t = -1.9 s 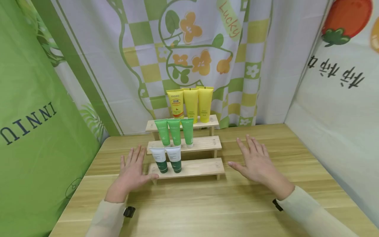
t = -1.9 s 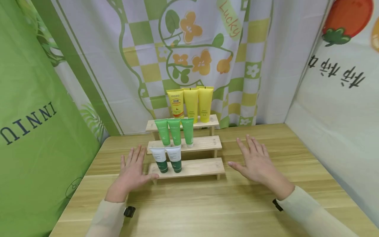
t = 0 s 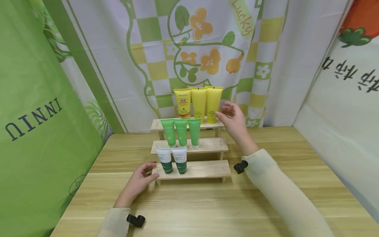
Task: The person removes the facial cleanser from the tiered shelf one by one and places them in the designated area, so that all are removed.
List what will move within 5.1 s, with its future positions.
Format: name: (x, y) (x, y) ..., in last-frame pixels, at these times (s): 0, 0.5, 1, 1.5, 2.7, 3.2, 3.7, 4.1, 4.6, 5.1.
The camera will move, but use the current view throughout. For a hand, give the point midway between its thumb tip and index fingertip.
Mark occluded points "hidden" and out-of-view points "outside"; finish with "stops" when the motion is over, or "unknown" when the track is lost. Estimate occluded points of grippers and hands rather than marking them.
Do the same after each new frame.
plain yellow cleanser tube: (213, 105) (213, 105) (213, 105) (214, 105) (232, 103) (244, 112) (251, 126) (255, 137) (255, 145) (256, 149)
right hand: (222, 108) (219, 106) (218, 106) (218, 106) (237, 105) (248, 114) (256, 127) (259, 135) (258, 143) (259, 145)

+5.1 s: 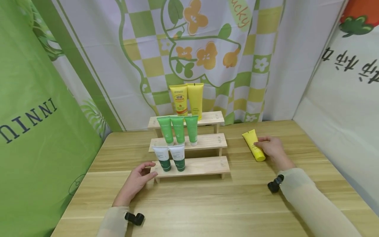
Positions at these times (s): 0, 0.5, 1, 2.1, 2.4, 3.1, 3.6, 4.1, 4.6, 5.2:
right hand: (258, 141) (259, 142) (261, 138) (211, 110) (207, 107) (203, 103) (202, 103) (201, 104) (202, 104) (206, 105)

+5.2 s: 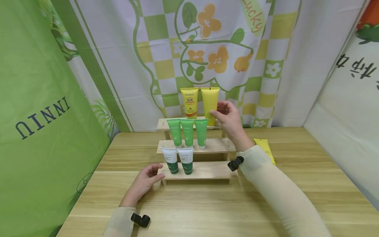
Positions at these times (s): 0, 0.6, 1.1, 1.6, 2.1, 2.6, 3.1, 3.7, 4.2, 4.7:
plain yellow cleanser tube: (210, 107) (219, 108) (232, 110) (249, 114) (265, 121) (275, 129) (281, 136) (280, 144) (280, 151) (280, 154)
right hand: (216, 108) (224, 110) (236, 112) (254, 117) (269, 124) (280, 130) (285, 137) (284, 143) (284, 148) (283, 150)

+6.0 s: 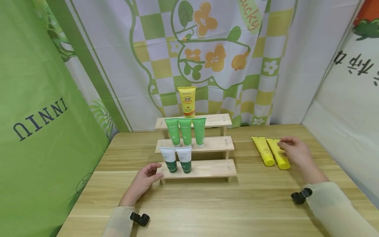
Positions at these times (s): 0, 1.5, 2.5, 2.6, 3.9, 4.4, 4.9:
yellow tube with orange label: (188, 104) (188, 104) (188, 104) (188, 104) (203, 107) (215, 110) (237, 114)
right hand: (280, 140) (214, 113) (195, 104) (195, 104) (209, 107) (221, 109) (243, 113)

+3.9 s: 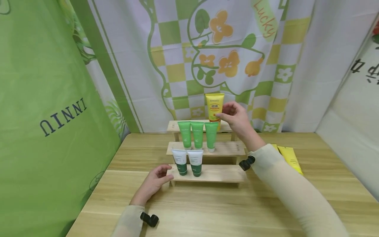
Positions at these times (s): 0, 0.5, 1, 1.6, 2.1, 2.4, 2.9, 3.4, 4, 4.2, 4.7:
yellow tube with orange label: (215, 111) (227, 114) (250, 119) (284, 129) (308, 145) (311, 153) (309, 159) (306, 160) stops
right hand: (221, 112) (234, 113) (256, 119) (290, 129) (312, 142) (314, 149) (313, 152) (307, 154) (313, 155) (315, 153) (279, 141)

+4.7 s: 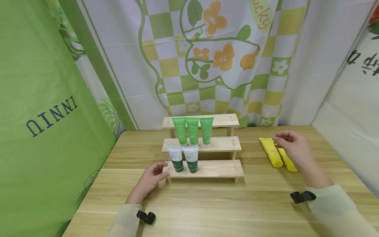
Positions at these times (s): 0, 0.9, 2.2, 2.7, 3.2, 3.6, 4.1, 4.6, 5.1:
green tube with white cap: (207, 132) (207, 132) (208, 132) (216, 134) (230, 136) (238, 139) (252, 147) (266, 153) (303, 147)
right hand: (275, 136) (218, 133) (213, 129) (221, 131) (236, 132) (243, 136) (257, 143) (272, 148) (308, 144)

